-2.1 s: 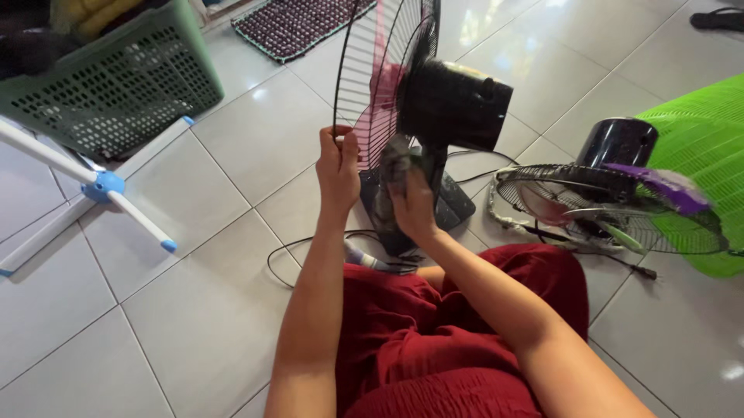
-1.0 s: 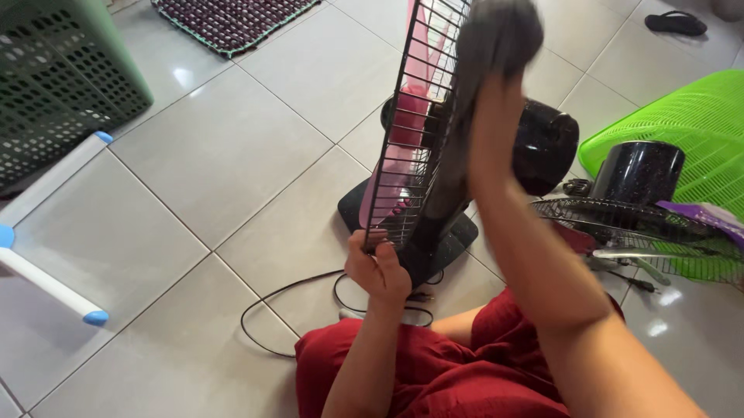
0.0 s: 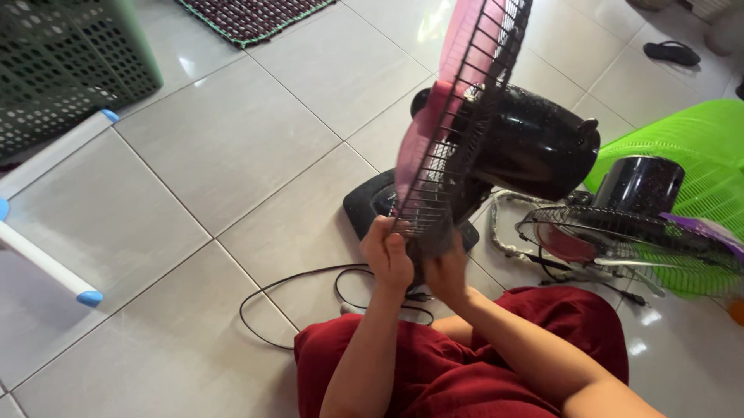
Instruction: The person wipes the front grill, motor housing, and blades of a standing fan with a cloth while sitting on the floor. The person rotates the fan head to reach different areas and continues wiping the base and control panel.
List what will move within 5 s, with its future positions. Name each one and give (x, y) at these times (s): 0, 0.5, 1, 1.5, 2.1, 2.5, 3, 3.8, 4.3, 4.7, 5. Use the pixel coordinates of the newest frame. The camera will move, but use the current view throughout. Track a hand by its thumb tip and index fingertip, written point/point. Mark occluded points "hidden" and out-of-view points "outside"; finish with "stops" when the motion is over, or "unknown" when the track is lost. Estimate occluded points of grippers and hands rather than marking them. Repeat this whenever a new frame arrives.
black table fan with pink blades: (465, 137) (470, 133) (461, 126) (434, 137) (425, 127) (452, 148) (451, 154) (503, 175) (478, 149) (476, 142) (477, 141)
dark grey cleaning cloth: (435, 236) (469, 209) (487, 203) hidden hidden hidden hidden hidden hidden hidden (371, 183)
left hand: (396, 234)/(403, 228) (427, 248)/(426, 240) (478, 262)/(474, 236) (496, 289)/(493, 252) (436, 266)/(443, 243) (310, 239)/(326, 222) (298, 219)/(311, 212) (451, 260)/(419, 226) (363, 192)/(357, 180) (353, 187)/(349, 174) (350, 185)/(343, 174)
right hand: (430, 246)/(434, 222) (441, 204)/(489, 192) (439, 193)/(462, 171) (440, 187)/(444, 152) (408, 180)/(420, 158) (425, 165)/(435, 147) (395, 170)/(407, 160) (437, 199)/(442, 192) (422, 241)/(421, 236) (366, 230)/(362, 210) (372, 194)/(370, 179)

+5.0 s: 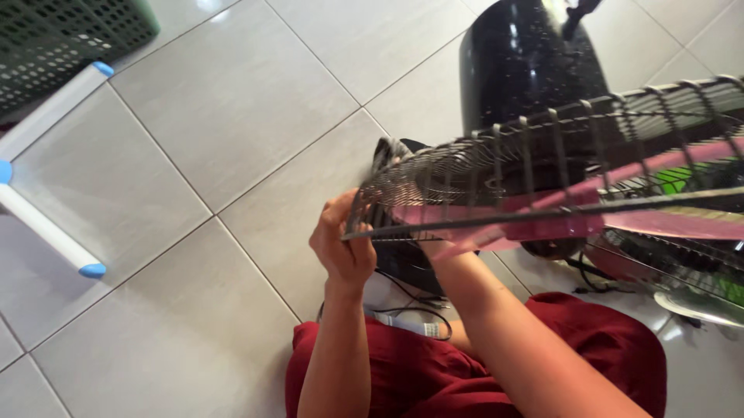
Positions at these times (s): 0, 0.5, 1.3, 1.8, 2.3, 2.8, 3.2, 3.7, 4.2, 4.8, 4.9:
black table fan with pink blades: (546, 174) (542, 174) (538, 178) (538, 178) (533, 181) (530, 173) (523, 163) (527, 169) (538, 170) stops
dark grey cleaning cloth: (389, 174) (416, 248) hidden hidden (462, 248) (387, 243) (394, 242) (403, 241) (443, 269) (520, 328) (514, 329)
left hand: (360, 217)/(352, 196) (367, 221)/(362, 186) (361, 228)/(367, 194) (360, 226)/(368, 195) (347, 209)/(351, 181) (346, 202)/(340, 178) (344, 202)/(343, 181) (346, 203)/(341, 184) (396, 238)/(392, 228) (407, 286)/(404, 279) (403, 284)/(402, 278)
right hand: (390, 187)/(389, 169) (430, 260)/(425, 252) (481, 178)/(485, 165) (454, 211)/(458, 201) (408, 237)/(425, 215) (378, 280)/(362, 269) (468, 208)/(466, 193) (377, 272)/(365, 252) (451, 302)/(441, 274) (543, 314)/(540, 291) (529, 321)/(531, 292)

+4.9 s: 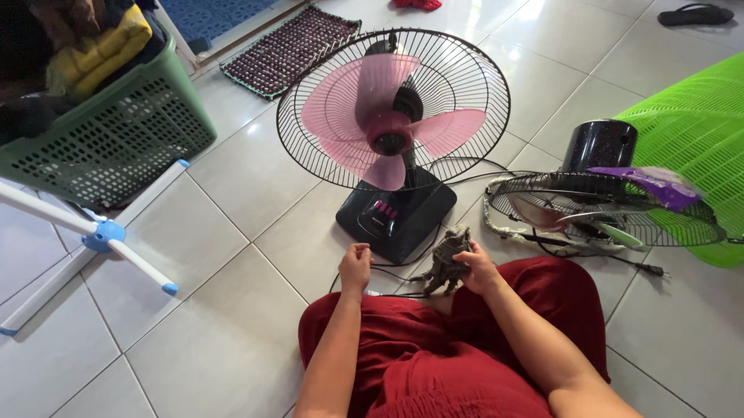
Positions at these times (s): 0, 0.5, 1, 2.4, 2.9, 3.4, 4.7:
dark grey cleaning cloth: (446, 261) (438, 263) (422, 216) (369, 194) (400, 222) (347, 188) (382, 200)
left hand: (367, 248)/(367, 246) (364, 239)/(366, 237) (339, 214)/(337, 213) (329, 203)/(331, 200) stops
right hand: (453, 251)/(452, 233) (443, 250)/(442, 244) (432, 199)/(451, 177) (362, 202)/(360, 189) (392, 241)/(387, 222) (341, 196)/(346, 188) (385, 212)/(377, 202)

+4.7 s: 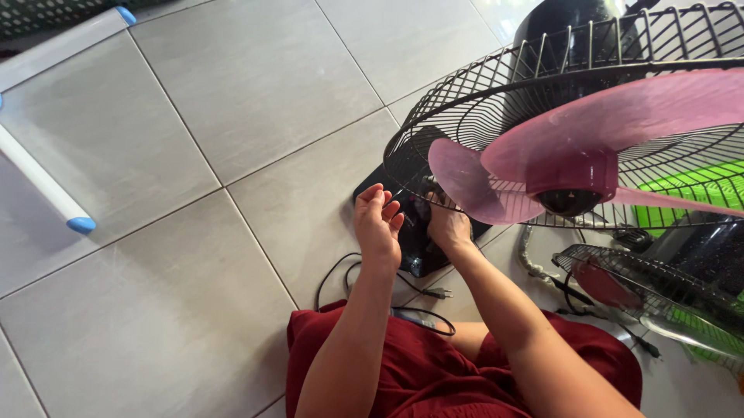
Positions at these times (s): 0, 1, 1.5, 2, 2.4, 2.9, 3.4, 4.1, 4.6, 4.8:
black table fan with pink blades: (558, 157) (558, 157) (558, 157) (558, 157) (558, 157) (558, 157) (558, 157) (558, 157) (566, 166) (572, 173)
dark grey cleaning cloth: (432, 200) (425, 228) (443, 220) (441, 222) (429, 239) (437, 163) (415, 245) outside (521, 126) (463, 182)
left hand: (377, 195)/(378, 188) (384, 192)/(385, 186) (384, 193)/(385, 185) (380, 190)/(382, 185) (380, 189)/(382, 184) (369, 200)/(368, 195) (372, 195)/(372, 190) (598, 92)/(571, 25) (598, 76)/(558, 35) (603, 82)/(566, 28)
right hand: (431, 218)/(424, 199) (435, 233)/(420, 213) (444, 232)/(439, 201) (448, 228)/(440, 206) (403, 267)/(406, 241) (386, 155)/(392, 132) (415, 281)/(404, 256) outside (468, 135)/(473, 101) (450, 203)/(447, 181)

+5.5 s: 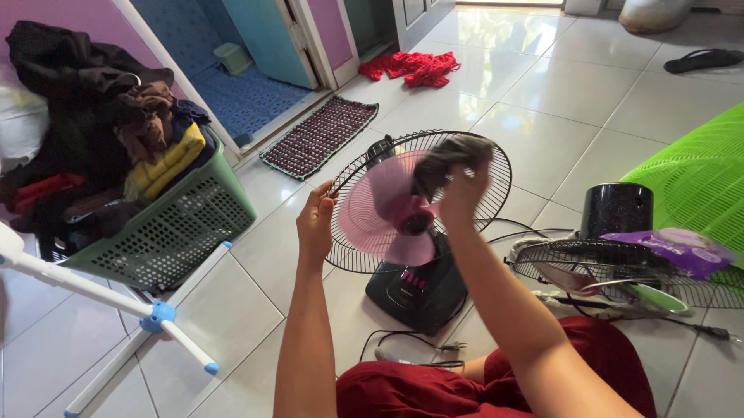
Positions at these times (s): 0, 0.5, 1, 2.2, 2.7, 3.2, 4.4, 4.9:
dark grey cleaning cloth: (448, 163) (340, 223) (381, 169) (464, 170) (378, 273) (350, 249) (440, 192) (411, 171)
left hand: (329, 196)/(330, 182) (317, 200)/(330, 189) (326, 209)/(327, 204) (322, 206)/(326, 192) (328, 212)/(332, 193) (326, 214)/(333, 197) (341, 214)/(346, 200) (334, 223)/(352, 212)
right hand: (455, 162)/(465, 148) (342, 240)/(339, 229) (317, 213)/(326, 195) (461, 197)/(465, 178) (371, 276)/(365, 265) (352, 265)/(341, 251) (442, 198)/(454, 185) (391, 198)/(398, 167)

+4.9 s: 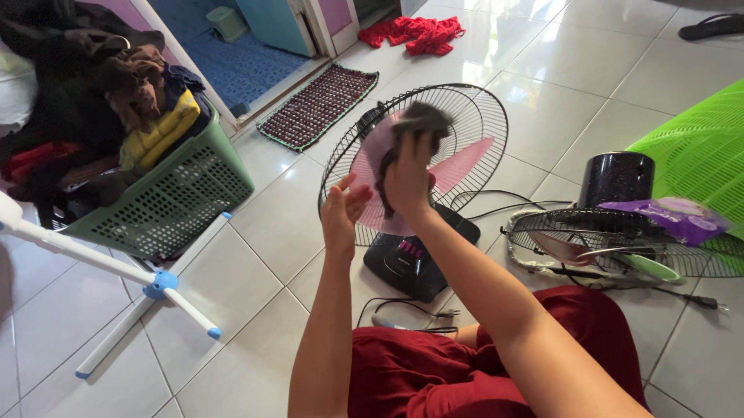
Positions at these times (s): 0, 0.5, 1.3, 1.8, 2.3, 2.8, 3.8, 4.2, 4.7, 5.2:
dark grey cleaning cloth: (413, 137) (401, 243) (380, 166) (463, 170) (422, 129) (387, 139) (418, 167) (453, 168) (468, 199) (446, 238)
left hand: (334, 190)/(352, 179) (342, 219)/(314, 210) (347, 195)/(362, 199) (351, 203)/(340, 191) (343, 190)/(366, 184) (350, 195)/(362, 192) (357, 176)/(363, 177) (351, 181)/(358, 182) (339, 208)/(348, 208) (405, 229)/(416, 236)
right hand: (392, 165)/(400, 133) (427, 242)/(410, 226) (391, 192)/(377, 170) (468, 174)/(490, 155) (421, 156)/(426, 120) (387, 184)/(383, 151) (435, 172)/(429, 165) (443, 173)/(445, 173) (478, 164)/(462, 176) (434, 204)/(421, 215)

